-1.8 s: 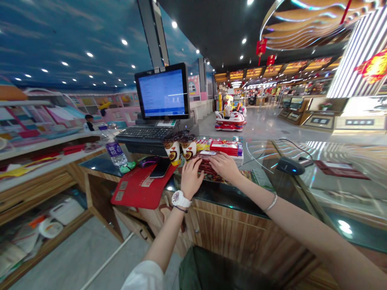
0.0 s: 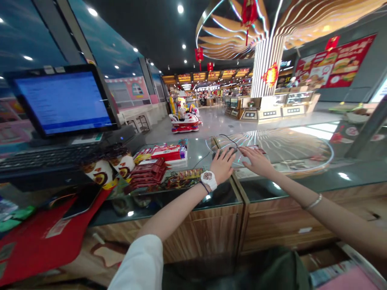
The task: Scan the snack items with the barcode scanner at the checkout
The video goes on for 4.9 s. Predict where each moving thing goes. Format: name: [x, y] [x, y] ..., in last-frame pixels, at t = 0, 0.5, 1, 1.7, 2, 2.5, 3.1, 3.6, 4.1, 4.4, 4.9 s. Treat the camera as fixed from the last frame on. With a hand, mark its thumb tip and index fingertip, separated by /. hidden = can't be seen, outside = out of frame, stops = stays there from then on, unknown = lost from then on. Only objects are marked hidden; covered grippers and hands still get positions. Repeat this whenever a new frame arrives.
dark red snack packet: [258, 150] [258, 150] [250, 147] [259, 155] [257, 156] [257, 152] [231, 144] [210, 148] [211, 148] [206, 146] [202, 145]
left hand: [233, 168]/[236, 156] [253, 161]/[252, 151] [254, 158]/[249, 150] [258, 161]/[250, 152] [257, 165]/[251, 155] [255, 161]/[253, 149] [228, 155]/[226, 139] [208, 157]/[206, 148] [208, 158]/[208, 148] [205, 155]/[203, 147] [201, 155]/[199, 146]
right hand: [243, 162]/[238, 149] [257, 158]/[257, 147] [256, 156]/[255, 150] [258, 163]/[260, 148] [261, 166]/[259, 149] [258, 164]/[256, 144] [233, 154]/[231, 135] [214, 156]/[210, 143] [216, 154]/[213, 138] [235, 148]/[227, 140] [231, 158]/[221, 155]

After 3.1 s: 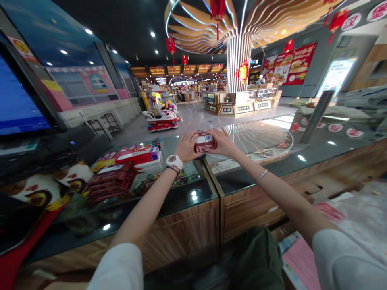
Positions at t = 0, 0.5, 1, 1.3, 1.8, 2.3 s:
dark red snack packet: [205, 142] [183, 148] [184, 148] [179, 146] [175, 146] [172, 144]
left hand: [203, 153]/[200, 137] [183, 157]/[181, 148] [183, 158]/[182, 148] [179, 156]/[177, 147] [175, 156]/[172, 147] [173, 155]/[170, 147]
right hand: [208, 151]/[205, 132] [189, 156]/[184, 143] [191, 154]/[187, 137] [210, 145]/[202, 138] [207, 156]/[197, 153] [207, 155]/[197, 151]

